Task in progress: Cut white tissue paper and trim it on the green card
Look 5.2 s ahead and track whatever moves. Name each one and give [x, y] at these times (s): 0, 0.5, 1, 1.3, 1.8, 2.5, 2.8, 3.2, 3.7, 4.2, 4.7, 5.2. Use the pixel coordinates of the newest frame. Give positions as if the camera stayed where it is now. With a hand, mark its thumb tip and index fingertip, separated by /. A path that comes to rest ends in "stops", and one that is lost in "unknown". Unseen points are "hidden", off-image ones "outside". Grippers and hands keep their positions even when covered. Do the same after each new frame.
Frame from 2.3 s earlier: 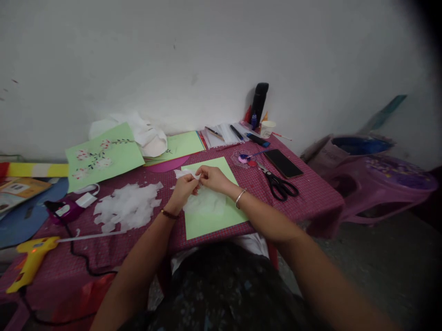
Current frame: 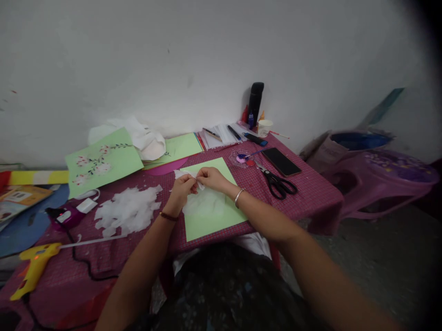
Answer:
white tissue paper sheet: [193, 177] [193, 177] [193, 177] [193, 176] [191, 172] [197, 177] [198, 177] [202, 178] [188, 174] [184, 165] [184, 170] [188, 168]
left hand: [197, 181]/[195, 183] [196, 183]/[195, 184] [197, 183]/[195, 184] [197, 183]/[196, 184] [195, 174]/[194, 178] [194, 183]/[195, 175] [196, 184]/[199, 175] [197, 183]/[198, 175] [192, 174]/[192, 175] [190, 173]/[190, 167] [189, 172]/[188, 166] unknown
right hand: [199, 179]/[199, 181] [199, 180]/[199, 182] [196, 178]/[199, 180] [200, 175]/[202, 177] [202, 171]/[204, 173] [206, 170]/[204, 168] [204, 176]/[199, 173] [206, 166]/[206, 168] [200, 179]/[192, 179] [202, 177]/[193, 175] [201, 179]/[193, 180] [192, 186]/[184, 189]

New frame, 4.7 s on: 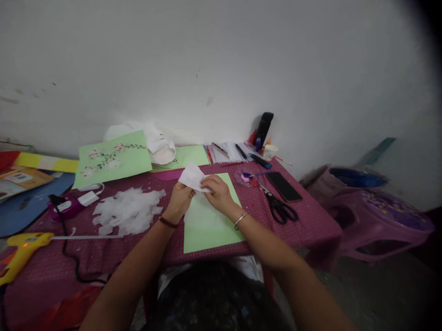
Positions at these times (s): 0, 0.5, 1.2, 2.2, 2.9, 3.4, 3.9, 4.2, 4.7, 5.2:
white tissue paper sheet: [193, 178] [198, 177] [200, 173] [199, 185] [199, 181] [202, 182] [203, 181] [206, 174] stops
right hand: [208, 190]/[201, 190] [199, 195]/[191, 197] [196, 198]/[188, 200] [211, 180]/[211, 180] [203, 187]/[207, 184] [215, 177]/[218, 176] [214, 176]/[217, 176] [219, 170]/[222, 168] [216, 173]/[217, 174] [211, 188]/[209, 179]

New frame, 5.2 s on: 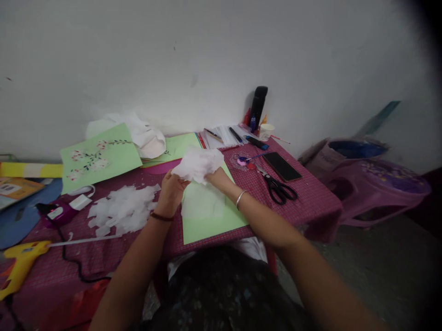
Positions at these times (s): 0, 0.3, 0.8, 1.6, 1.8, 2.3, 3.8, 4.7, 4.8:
white tissue paper sheet: [198, 165] [198, 171] [204, 172] [211, 169] [213, 171] [200, 170] [200, 177] [199, 180] [199, 180]
left hand: [184, 174]/[179, 172] [183, 172]/[178, 172] [197, 176]/[198, 183] [184, 171]/[177, 164] [196, 178]/[190, 168] unknown
right hand: [205, 177]/[202, 169] [206, 166]/[204, 166] [208, 162]/[208, 163] [217, 153]/[218, 157] [212, 158]/[215, 161] [205, 162]/[204, 159] [203, 172]/[202, 164] stops

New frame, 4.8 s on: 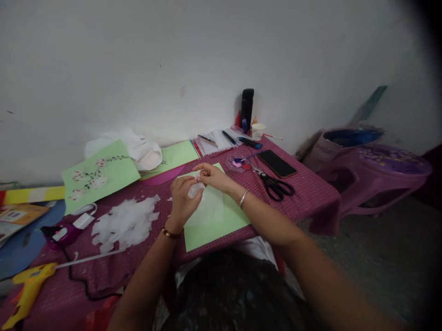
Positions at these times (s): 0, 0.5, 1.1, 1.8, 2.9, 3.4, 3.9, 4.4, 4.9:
white tissue paper sheet: [195, 187] [196, 185] [196, 187] [205, 182] [210, 178] [206, 177] [218, 168] [209, 170] [204, 193]
small white tissue paper piece: hidden hidden hidden hidden [201, 191] [172, 193] [171, 190] [167, 193] [167, 193]
left hand: [199, 189]/[198, 185] [193, 187]/[191, 186] [182, 186]/[182, 184] [208, 195]/[207, 198] [206, 196]/[207, 192] [168, 182]/[175, 177] [162, 176]/[168, 177] [200, 190]/[198, 187] [202, 188]/[197, 189]
right hand: [197, 179]/[194, 172] [202, 173]/[200, 169] [208, 164]/[208, 159] [208, 163]/[210, 159] [215, 155]/[219, 152] [219, 154]/[223, 152] [229, 155]/[229, 149] [212, 165]/[212, 160] [197, 185]/[193, 175]

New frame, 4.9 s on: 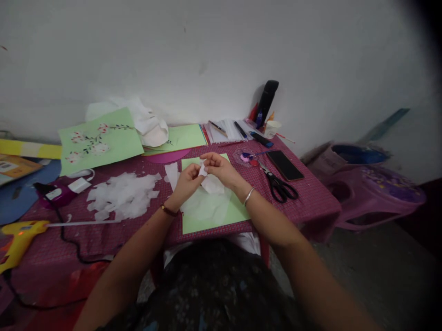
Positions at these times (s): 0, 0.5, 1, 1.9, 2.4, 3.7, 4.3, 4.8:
white tissue paper sheet: [210, 180] [201, 171] [198, 175] [203, 179] [199, 183] [200, 181] [200, 177] [199, 175]
left hand: [209, 175]/[203, 175] [196, 174]/[195, 173] [194, 170]/[192, 172] [198, 169]/[199, 178] [197, 167]/[199, 172] [199, 169]/[197, 169] [200, 171]/[203, 173] [199, 169]/[198, 173]
right hand: [204, 170]/[202, 159] [198, 171]/[203, 170] [202, 168]/[202, 167] [202, 169]/[204, 168] [198, 171]/[203, 173] [200, 167]/[204, 170] stops

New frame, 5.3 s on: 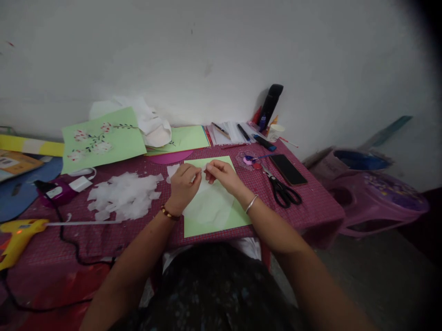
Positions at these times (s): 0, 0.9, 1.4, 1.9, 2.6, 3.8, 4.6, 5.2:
left hand: [198, 173]/[201, 177] [199, 173]/[203, 174] [195, 170]/[195, 169] [185, 161]/[181, 162] [196, 168]/[191, 168] [206, 173]/[205, 182] [204, 173]/[201, 179] [205, 175]/[202, 179]
right hand: [205, 166]/[207, 173] [204, 170]/[207, 173] [208, 171]/[208, 169] [207, 167]/[206, 160] [213, 163]/[211, 162] [208, 172]/[205, 171] stops

